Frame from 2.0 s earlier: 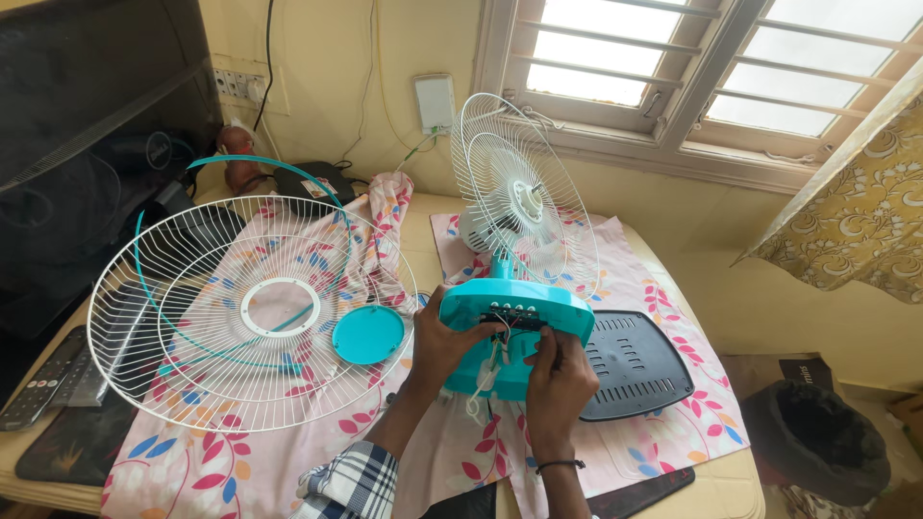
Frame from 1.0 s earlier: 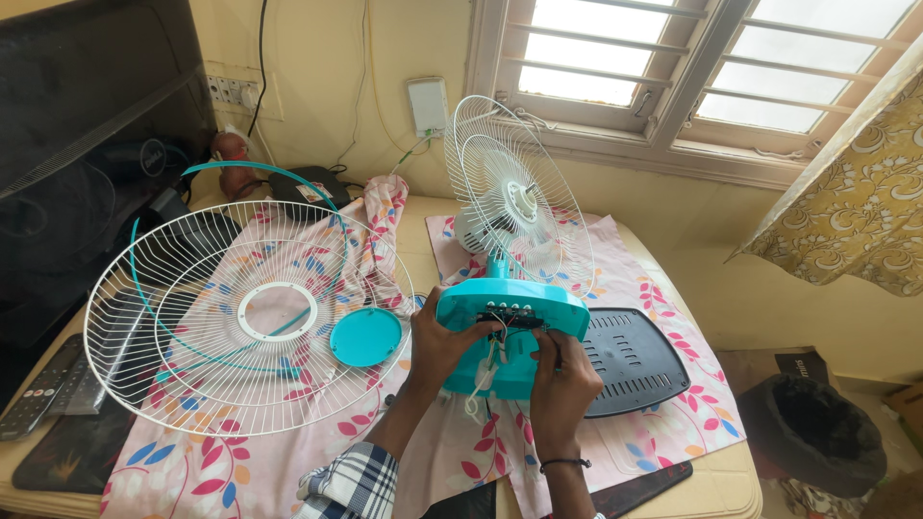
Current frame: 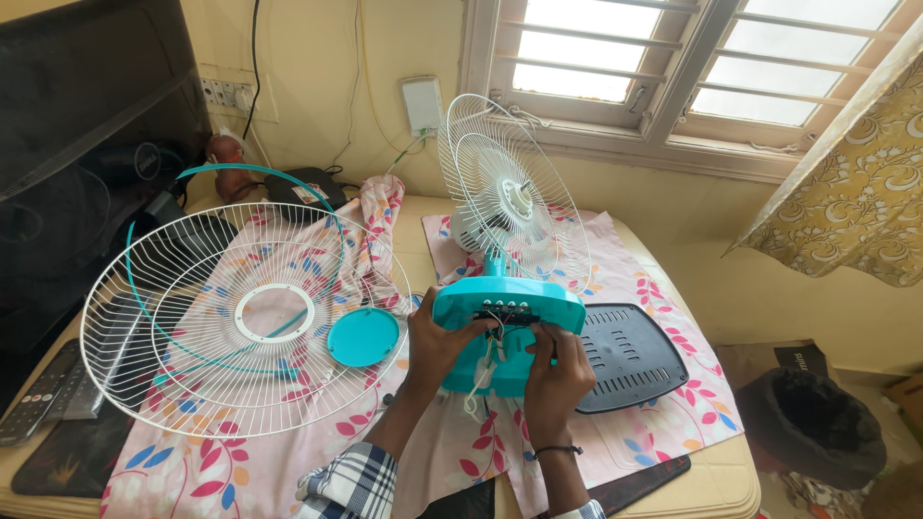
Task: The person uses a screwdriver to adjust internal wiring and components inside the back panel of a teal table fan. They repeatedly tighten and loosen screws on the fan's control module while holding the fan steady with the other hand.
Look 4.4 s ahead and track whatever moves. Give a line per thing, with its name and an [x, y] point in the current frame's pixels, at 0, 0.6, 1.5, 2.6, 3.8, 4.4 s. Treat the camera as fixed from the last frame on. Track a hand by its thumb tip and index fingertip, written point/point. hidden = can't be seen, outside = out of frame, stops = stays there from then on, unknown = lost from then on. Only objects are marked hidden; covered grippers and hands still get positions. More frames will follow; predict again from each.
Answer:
right hand: [540, 328]/[541, 327] [543, 329]/[544, 329] [538, 328]/[543, 336] [544, 328]/[537, 337] [547, 325]/[530, 341] [542, 367]/[537, 365]

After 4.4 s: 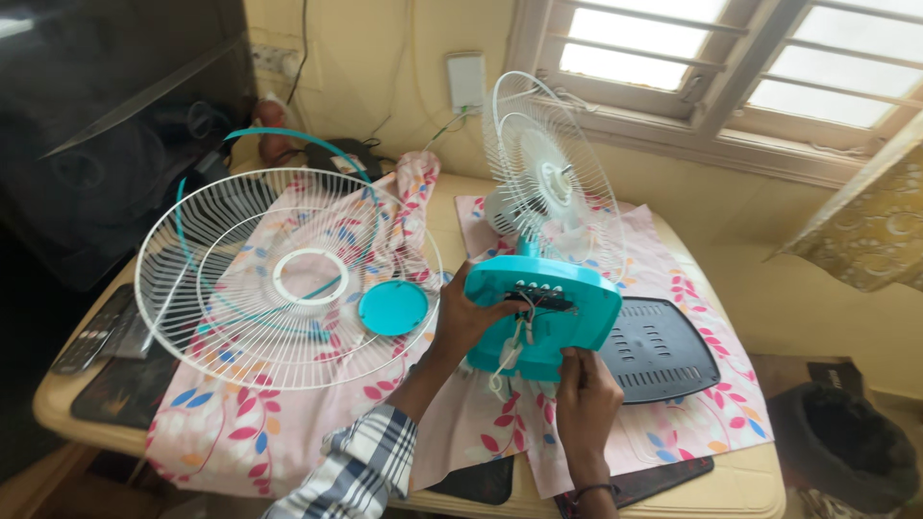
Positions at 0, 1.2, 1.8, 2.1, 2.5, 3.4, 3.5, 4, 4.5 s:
right hand: [571, 353]/[565, 352] [452, 394]/[447, 379] [497, 386]/[492, 380] [528, 347]/[531, 334] [522, 327]/[525, 316] [517, 315]/[520, 304] [513, 316]/[519, 303] [510, 312]/[513, 310] [511, 308]/[516, 311]

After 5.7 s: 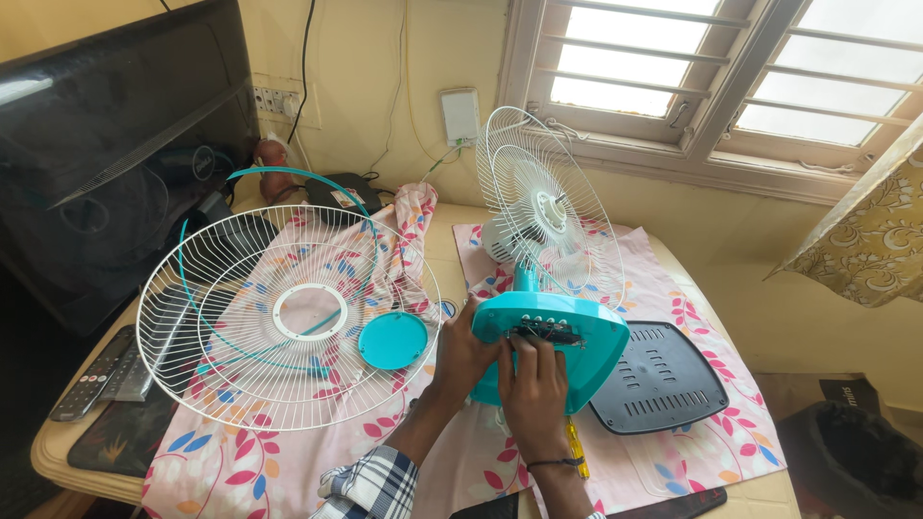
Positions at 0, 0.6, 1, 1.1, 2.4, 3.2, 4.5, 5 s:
left hand: [509, 332]/[487, 301] [508, 331]/[487, 308] [513, 332]/[488, 310] [516, 334]/[489, 310] [511, 328]/[489, 309] [516, 335]/[490, 305] [522, 341]/[489, 302] [528, 344]/[483, 311]
right hand: [503, 345]/[513, 340] [501, 340]/[509, 347] [508, 352]/[510, 341] [515, 361]/[505, 335] [506, 360]/[499, 335] [504, 347]/[507, 336] [536, 348]/[551, 328] [552, 336]/[607, 299]

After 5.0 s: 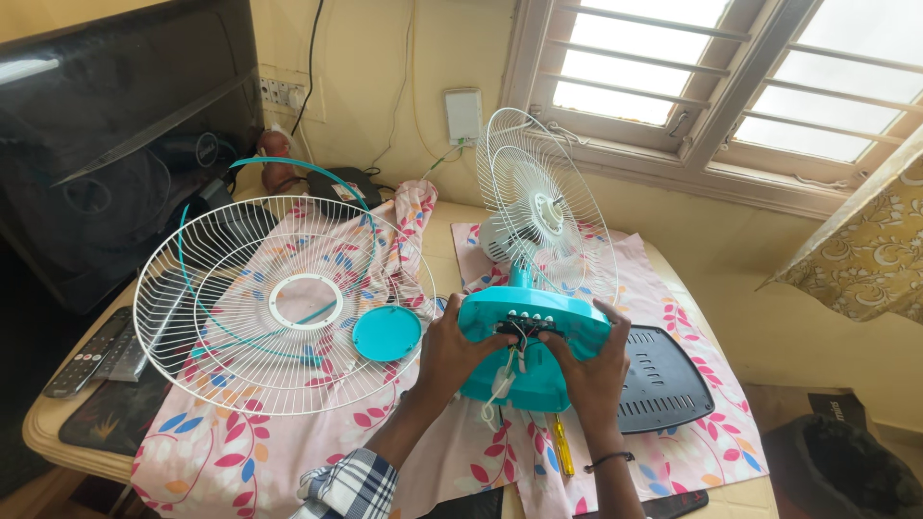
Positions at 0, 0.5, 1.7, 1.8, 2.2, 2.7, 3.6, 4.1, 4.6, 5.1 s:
left hand: [517, 342]/[474, 308] [518, 341]/[472, 312] [489, 326]/[500, 338] [491, 325]/[500, 338] [498, 327]/[509, 348] [489, 332]/[518, 343] [497, 325]/[508, 346] [485, 314]/[453, 265] [497, 324]/[504, 312] [493, 327]/[503, 306]
right hand: [540, 334]/[595, 300] [536, 333]/[597, 304] [540, 333]/[600, 316] [540, 333]/[600, 316] [542, 334]/[600, 317] [542, 333]/[601, 317] [543, 334]/[600, 318] [542, 336]/[602, 319] [541, 334]/[604, 318] [543, 339]/[626, 321]

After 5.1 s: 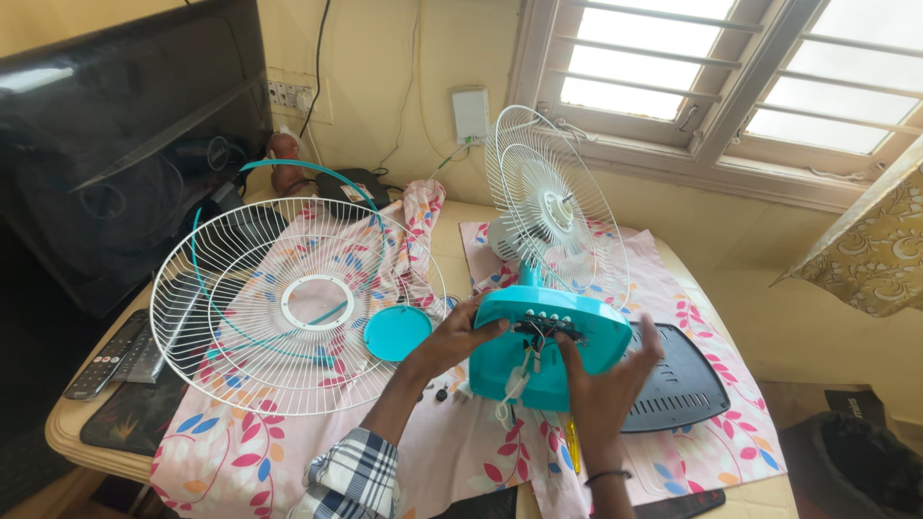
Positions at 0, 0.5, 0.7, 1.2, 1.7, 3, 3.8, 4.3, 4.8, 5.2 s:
left hand: [508, 325]/[517, 305] [508, 326]/[516, 303] [502, 319]/[514, 306] [504, 320]/[513, 307] [507, 322]/[513, 304] [500, 322]/[526, 345] [515, 327]/[512, 345] [514, 331]/[502, 338] [505, 327]/[496, 341] [508, 325]/[504, 343]
right hand: [558, 338]/[644, 319] [511, 348]/[509, 327] [511, 344]/[509, 324] [509, 337]/[512, 328] [529, 353]/[551, 340] [532, 327]/[588, 293] stops

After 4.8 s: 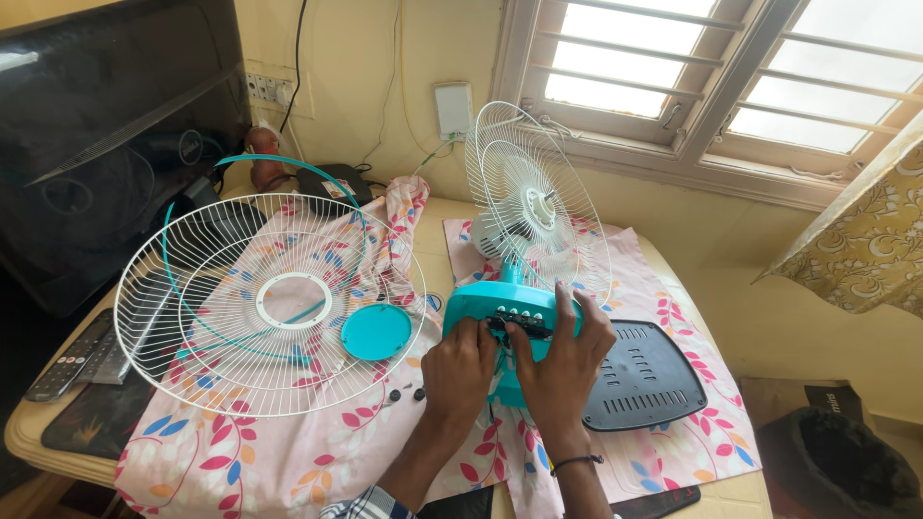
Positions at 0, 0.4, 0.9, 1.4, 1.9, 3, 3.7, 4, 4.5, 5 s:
left hand: [485, 326]/[476, 340] [488, 324]/[484, 342] [491, 327]/[484, 327] [490, 330]/[484, 324] [490, 329]/[485, 325] [488, 330]/[482, 320] [486, 336]/[489, 319] [492, 336]/[494, 316] [491, 332]/[485, 316] [492, 337]/[478, 320]

